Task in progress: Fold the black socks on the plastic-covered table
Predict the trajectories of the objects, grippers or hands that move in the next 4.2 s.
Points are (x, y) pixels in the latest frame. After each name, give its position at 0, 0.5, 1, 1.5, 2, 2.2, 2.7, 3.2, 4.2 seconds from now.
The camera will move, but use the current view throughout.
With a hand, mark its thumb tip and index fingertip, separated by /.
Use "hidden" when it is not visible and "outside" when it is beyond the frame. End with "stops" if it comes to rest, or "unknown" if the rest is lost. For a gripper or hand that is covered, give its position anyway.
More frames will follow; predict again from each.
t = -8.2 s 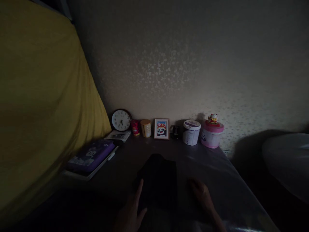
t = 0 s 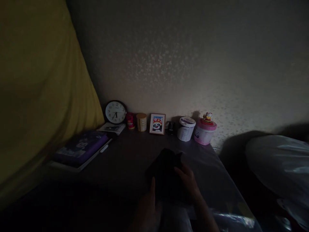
left hand: (158, 204)/(153, 179) (156, 201)/(153, 194) (156, 203)/(154, 195) (158, 201)/(156, 194) (156, 203)/(153, 177) (154, 202)/(152, 177) (156, 201)/(151, 177) (153, 198)/(150, 176) (147, 199)/(148, 176)
right hand: (175, 167)/(175, 162) (157, 162)/(159, 155) (156, 162)/(155, 158) (165, 163)/(163, 160) (162, 160)/(159, 158) (159, 157)/(157, 159) (186, 166)/(184, 165) (183, 169)/(182, 167) (180, 171)/(179, 169)

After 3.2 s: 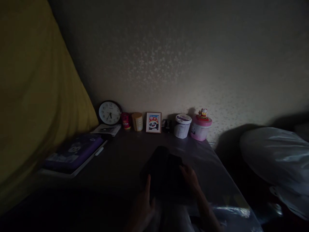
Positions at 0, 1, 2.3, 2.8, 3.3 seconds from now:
black fabric bundle (socks): (163, 173) (159, 172) stops
left hand: (152, 198)/(148, 175) (147, 199)/(146, 176) (152, 200)/(149, 190) stops
right hand: (181, 166)/(180, 164) (178, 169)/(177, 166) (151, 158)/(155, 150) (147, 164)/(145, 158) (159, 154)/(156, 151)

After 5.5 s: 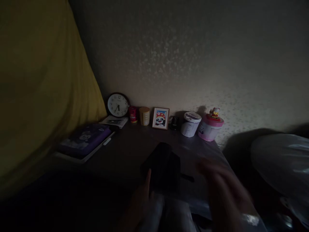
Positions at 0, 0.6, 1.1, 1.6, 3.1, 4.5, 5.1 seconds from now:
left hand: (151, 192)/(148, 170) (152, 192)/(149, 170) (154, 193)/(150, 170) (153, 196)/(148, 170) (151, 191)/(151, 170) (147, 187)/(146, 169) (146, 187)/(146, 168)
right hand: (201, 177)/(193, 167) (178, 161)/(178, 160) (171, 153)/(172, 151) (159, 152)/(162, 147) (182, 160)/(179, 159) (180, 167)/(178, 165) (178, 159)/(175, 160)

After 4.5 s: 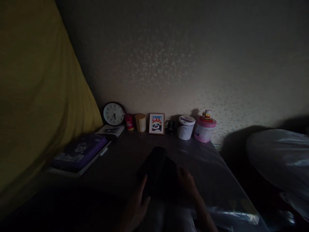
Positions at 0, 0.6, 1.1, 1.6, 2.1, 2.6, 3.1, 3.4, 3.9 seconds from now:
right hand: (179, 171)/(177, 169) (176, 164)/(174, 164) (176, 165)/(175, 166) (178, 163)/(175, 166) (165, 155)/(165, 156) (155, 164)/(152, 161) (159, 162)/(155, 161) (174, 156)/(171, 154) (175, 165)/(172, 165)

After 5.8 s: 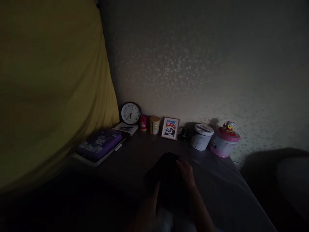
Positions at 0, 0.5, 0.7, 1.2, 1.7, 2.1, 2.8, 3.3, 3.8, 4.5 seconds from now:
left hand: (163, 205)/(162, 187) (163, 206)/(161, 197) stops
right hand: (177, 160)/(176, 159) (170, 161)/(171, 158) (169, 161)/(170, 159) (166, 169)/(163, 167) (175, 161)/(172, 158) (185, 167)/(182, 163) (184, 173)/(182, 176) (183, 167)/(180, 170) (171, 163)/(170, 162) (165, 181)/(160, 179)

